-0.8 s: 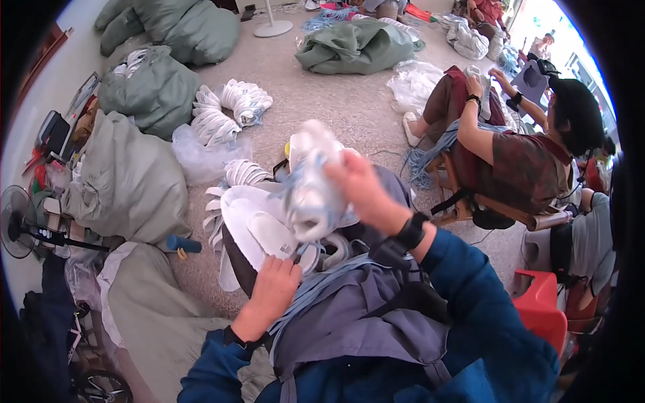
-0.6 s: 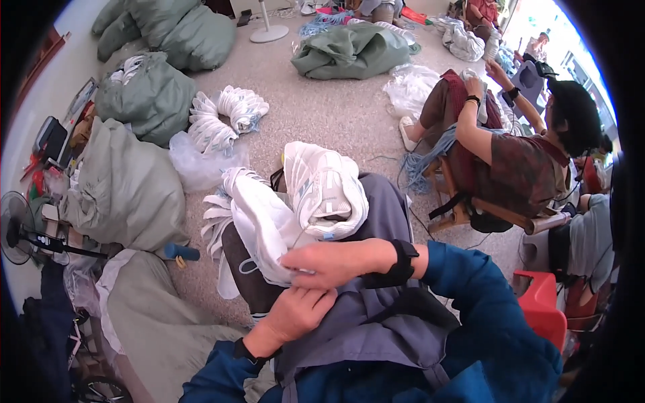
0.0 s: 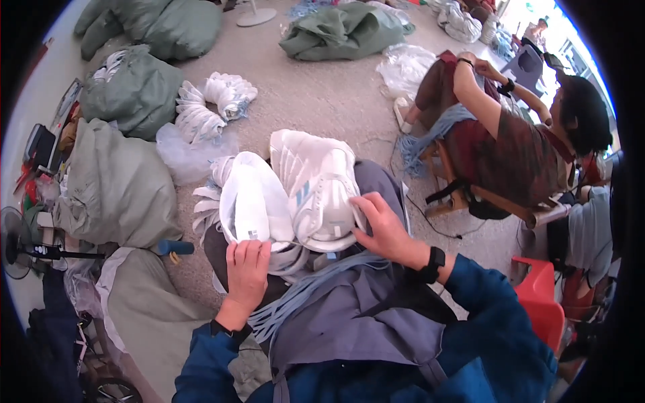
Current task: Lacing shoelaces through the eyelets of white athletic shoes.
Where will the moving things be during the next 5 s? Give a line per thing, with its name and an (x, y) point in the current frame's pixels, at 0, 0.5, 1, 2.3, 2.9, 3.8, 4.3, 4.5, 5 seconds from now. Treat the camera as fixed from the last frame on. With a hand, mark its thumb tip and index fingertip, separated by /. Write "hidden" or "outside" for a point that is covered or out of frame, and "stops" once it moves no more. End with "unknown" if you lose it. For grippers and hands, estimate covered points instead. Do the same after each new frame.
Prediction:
light blue shoelace: hidden hidden hidden (243, 231) (283, 233) (295, 295) (348, 240) (352, 248) (363, 237)
left hand: (264, 262)/(267, 241) (306, 280)/(308, 266) (331, 269)/(332, 262) (227, 191)/(245, 174) (101, 259)/(97, 255) (107, 274)/(108, 267) (345, 250)/(356, 252) (323, 262)/(332, 265) (299, 296)/(305, 299)
right hand: (356, 229)/(353, 199) (357, 257)/(360, 253) (371, 266)/(370, 260) (375, 252)/(358, 235) (448, 207)/(454, 226) (466, 228)/(463, 232) (386, 218)/(392, 236) (429, 188)/(429, 213) (457, 150)/(449, 152)

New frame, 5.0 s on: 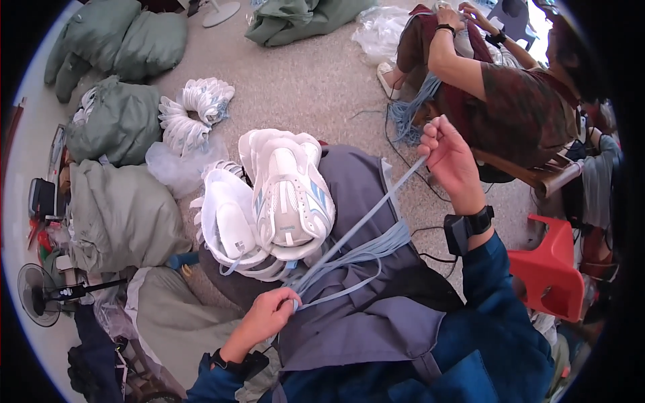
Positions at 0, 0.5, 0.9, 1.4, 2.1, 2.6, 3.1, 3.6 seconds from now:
unlaced white shoe with blue stripes: (292, 201) (290, 197) (297, 199) (294, 200) (295, 200) (253, 229) (287, 203) (280, 199)
light blue shoelace: (358, 226) (328, 240) (344, 280) (351, 286) (356, 284) (358, 279) (358, 279) hidden
left hand: (291, 301)/(298, 303) (294, 208)/(293, 212) (319, 209)/(307, 199) (324, 216)/(315, 200) (324, 218)/(317, 202) (238, 262)/(222, 247) (202, 284)/(195, 292) (192, 263)/(179, 269)
right hand: (440, 122)/(430, 126) (336, 201)/(324, 194) (338, 194)/(331, 193) (324, 196)/(326, 194) (324, 196)/(324, 190) (332, 160)/(332, 154) (360, 147)/(359, 140) (351, 153)/(351, 141)

